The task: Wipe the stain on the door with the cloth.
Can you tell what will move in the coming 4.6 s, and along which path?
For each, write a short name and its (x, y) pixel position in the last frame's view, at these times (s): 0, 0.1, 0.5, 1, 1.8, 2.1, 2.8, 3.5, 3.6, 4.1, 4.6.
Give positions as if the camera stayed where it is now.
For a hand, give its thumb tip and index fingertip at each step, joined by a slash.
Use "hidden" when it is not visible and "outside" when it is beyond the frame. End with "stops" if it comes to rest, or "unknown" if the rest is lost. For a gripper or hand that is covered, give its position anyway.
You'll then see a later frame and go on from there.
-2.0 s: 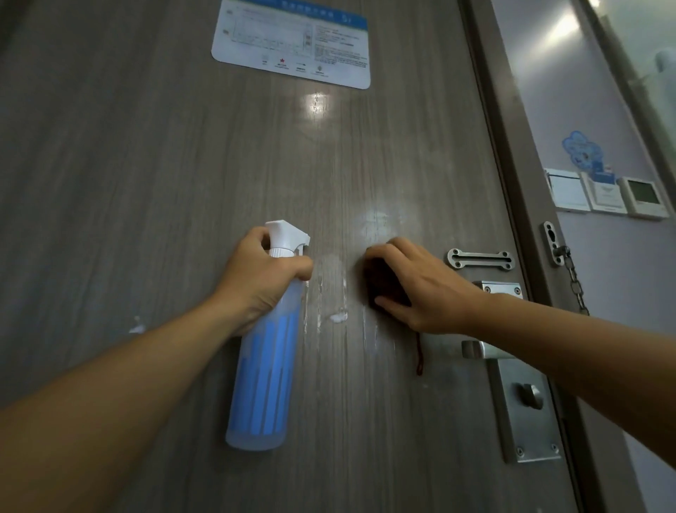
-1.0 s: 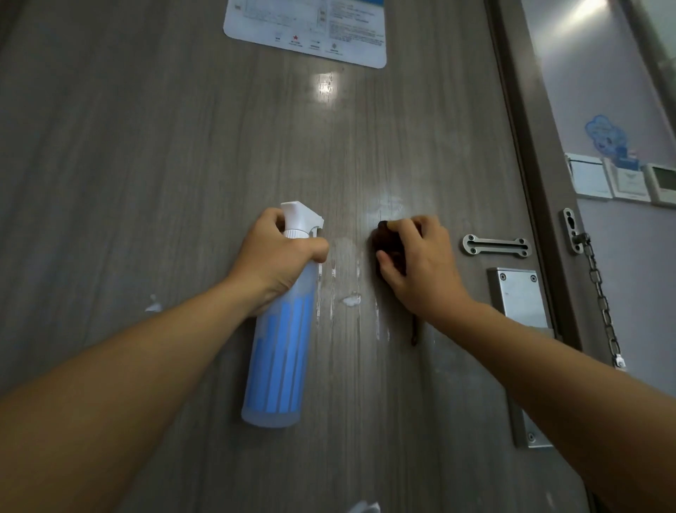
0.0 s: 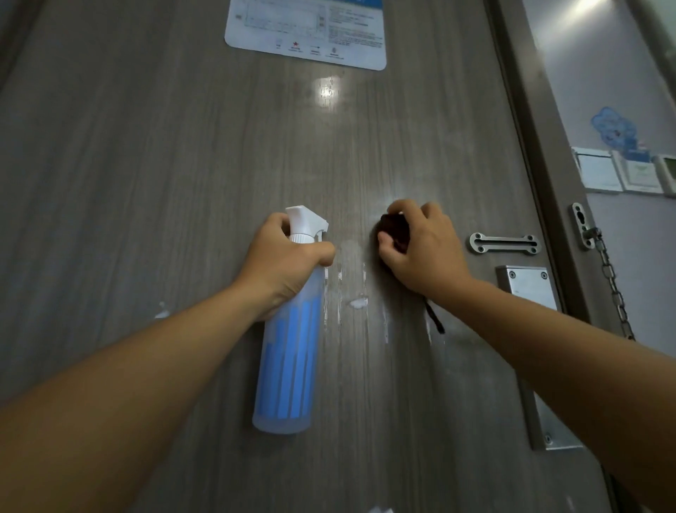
spray bottle with blue liquid: (294, 320) (294, 321) (293, 319) (294, 320) (270, 311) (229, 325) (155, 327) (163, 421) (152, 419) outside (9, 415)
dark brown cloth: (395, 235) (391, 231) (374, 314) (373, 311) (361, 254) (323, 281) (292, 308) (299, 257) stops
left hand: (335, 255)/(315, 231) (336, 255)/(315, 232) (335, 255)/(314, 232) (335, 256)/(314, 231) (309, 243)/(291, 224) (281, 259)/(267, 220) (215, 256)/(199, 214) (229, 331)/(215, 286) (223, 330)/(207, 284) (86, 373)/(86, 313) (87, 324)/(90, 275)
right hand: (380, 235)/(391, 213) (380, 225)/(393, 212) (367, 328)/(362, 302) (368, 325)/(363, 302) (349, 255)/(358, 235) (315, 284)/(322, 267) (287, 325)/(282, 302) (291, 267)/(302, 246) stops

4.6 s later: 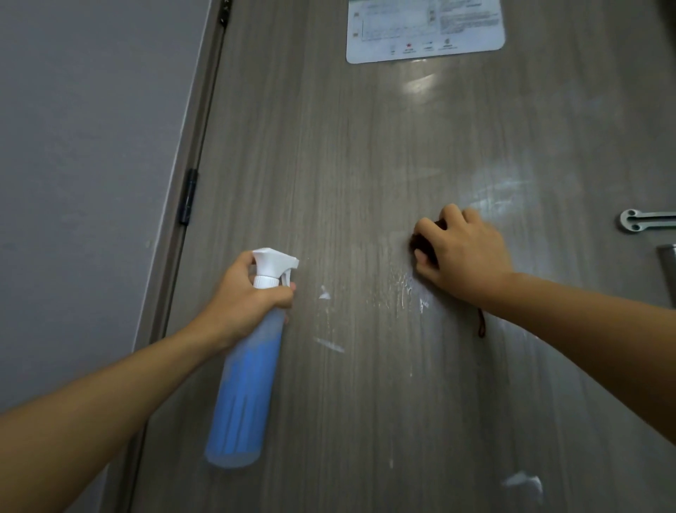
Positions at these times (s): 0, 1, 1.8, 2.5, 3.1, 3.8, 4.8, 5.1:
dark brown cloth: (428, 244) (393, 283) (374, 269) (334, 221) (322, 234) (324, 253) (343, 283) (334, 346)
left hand: (289, 300)/(280, 266) (284, 305)/(287, 279) (288, 307)/(286, 278) (289, 308)/(283, 277) (284, 312)/(280, 278) stops
right hand: (420, 255)/(432, 236) (381, 296)/(396, 267) (368, 283)/(370, 256) (325, 226)/(334, 202) (314, 241)/(317, 216) (310, 257)/(327, 239) (334, 290)/(351, 270) (328, 360)/(334, 327)

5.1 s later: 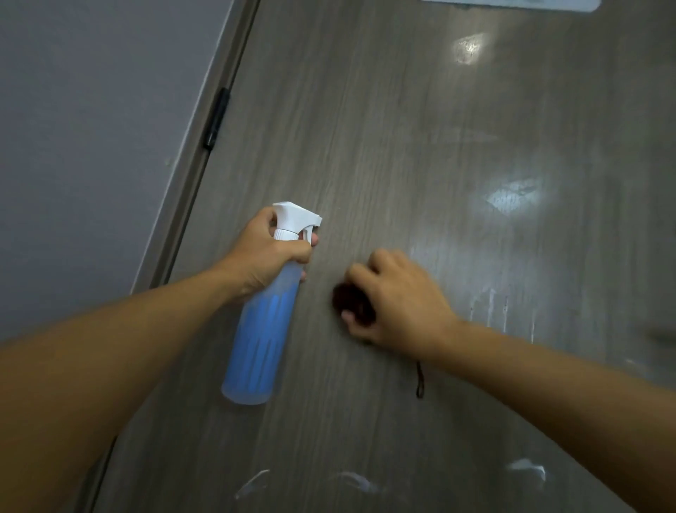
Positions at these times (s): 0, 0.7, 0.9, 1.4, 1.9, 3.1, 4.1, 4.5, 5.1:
spray bottle with blue liquid: (269, 305) (269, 307) (269, 309) (160, 306) (70, 293) (110, 313) (102, 286) (99, 291) (88, 306)
dark brown cloth: (355, 303) (362, 221) (352, 173) (311, 285) (289, 248) (339, 227) (305, 202) (260, 279) (231, 268)
left hand: (308, 257)/(305, 227) (306, 258)/(304, 229) (307, 256)/(301, 226) (229, 254)/(246, 235) (152, 238)/(183, 221) (195, 254)/(199, 247) (176, 215)/(177, 207) (172, 220)/(170, 215) (160, 239)/(140, 229)
right hand: (347, 316)/(358, 283) (349, 227)/(366, 201) (340, 169)/(361, 151) (305, 299)/(313, 268) (278, 254)/(302, 239) (328, 230)/(355, 219) (294, 206)/(318, 193) (252, 292)/(268, 267) (224, 275)/(237, 249)

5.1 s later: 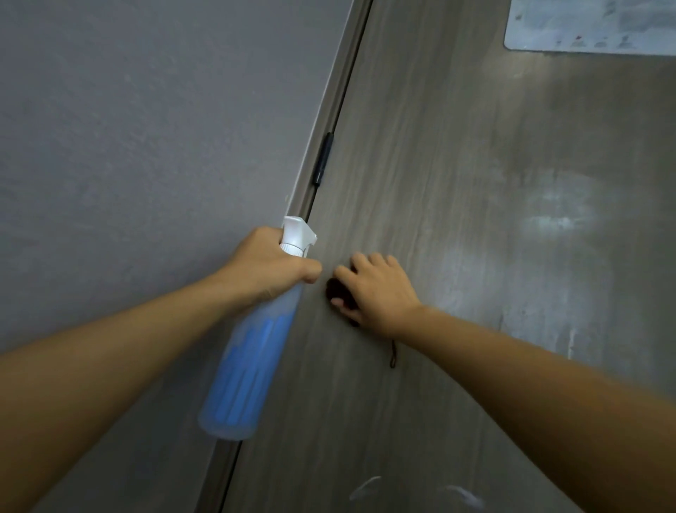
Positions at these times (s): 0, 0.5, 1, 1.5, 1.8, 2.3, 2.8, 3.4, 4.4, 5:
spray bottle with blue liquid: (263, 328) (261, 320) (260, 312) (263, 300) (266, 296) (267, 305) (265, 307) (266, 310) (269, 303) (265, 301)
dark brown cloth: (342, 293) (306, 311) (361, 223) (311, 336) (401, 237) (359, 351) (394, 274) (418, 241) (400, 284) (400, 284)
left hand: (315, 274)/(297, 265) (311, 267)/(296, 257) (311, 261)/(292, 250) (311, 252)/(300, 239) (312, 248)/(303, 239) (318, 262)/(306, 254) (319, 260)/(303, 253) (321, 261)/(302, 256) (325, 252)/(305, 245) (321, 248)/(301, 242)
right hand: (337, 299)/(346, 276) (308, 329)/(313, 303) (354, 220)/(375, 211) (310, 353)/(314, 327) (390, 238)/(412, 226) (354, 358)/(364, 333) (388, 284)/(399, 265) (413, 250)/(425, 231) (388, 276)/(414, 264) (387, 320)/(410, 278)

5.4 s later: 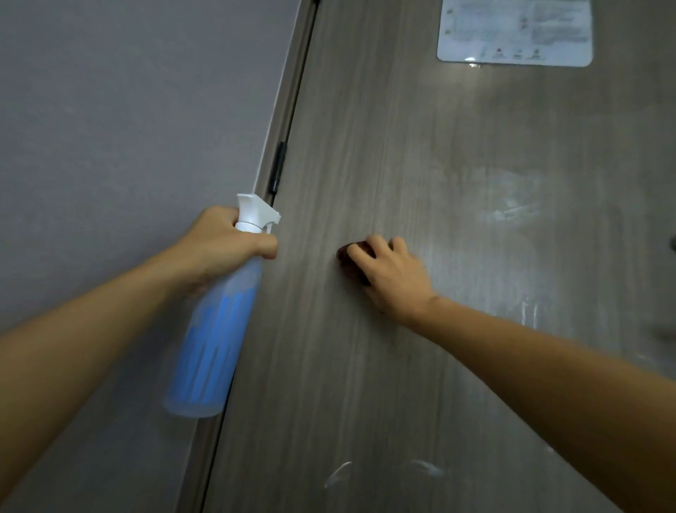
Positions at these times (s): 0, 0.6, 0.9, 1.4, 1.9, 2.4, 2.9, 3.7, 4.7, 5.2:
spray bottle with blue liquid: (226, 306) (229, 305) (228, 308) (229, 304) (234, 299) (235, 306) (231, 310) (230, 326) (226, 329) (267, 351)
dark brown cloth: (358, 262) (354, 306) (410, 211) (344, 319) (358, 275) (348, 278) (335, 419) (266, 348) (305, 360) (383, 358)
left hand: (277, 251)/(261, 246) (280, 249)/(263, 246) (280, 248)/(264, 245) (280, 256)/(266, 250) (279, 254)/(272, 244) (283, 258)/(275, 248) (282, 264)/(273, 256) (283, 276)/(272, 271) (281, 280)/(263, 274) (319, 305)/(324, 287)
right hand: (368, 278)/(355, 248) (351, 330)/(347, 298) (403, 224)/(406, 200) (345, 348)/(338, 314) (349, 297)/(354, 266) (344, 301)/(346, 267) (342, 433)/(327, 408) (274, 365)/(265, 344) (298, 384)/(303, 351) (370, 378)/(377, 340)

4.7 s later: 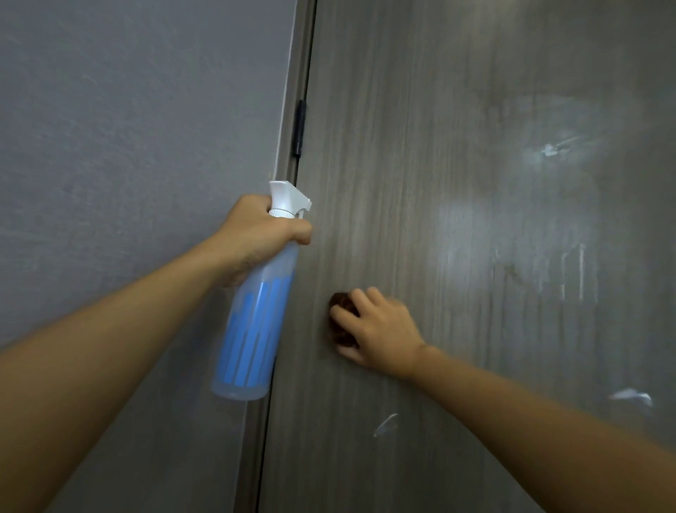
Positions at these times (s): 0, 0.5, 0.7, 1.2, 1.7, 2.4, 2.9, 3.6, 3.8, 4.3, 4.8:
spray bottle with blue liquid: (264, 291) (306, 308) (366, 323) (495, 356) (564, 350) (639, 363) (635, 362) (657, 374) (647, 368) (631, 367) (604, 365)
dark brown cloth: (344, 319) (424, 311) (491, 312) (659, 326) outside outside outside outside outside outside outside
left hand: (312, 238)/(294, 236) (353, 261)/(357, 242) (409, 271)/(408, 254) (532, 313)/(532, 294) (598, 311)/(612, 280) outside outside outside outside outside/(669, 286) (649, 304)/(637, 285)
right hand: (340, 342)/(341, 311) (411, 331)/(416, 293) (476, 329)/(480, 293) (631, 330)/(640, 300) outside outside outside outside outside outside outside

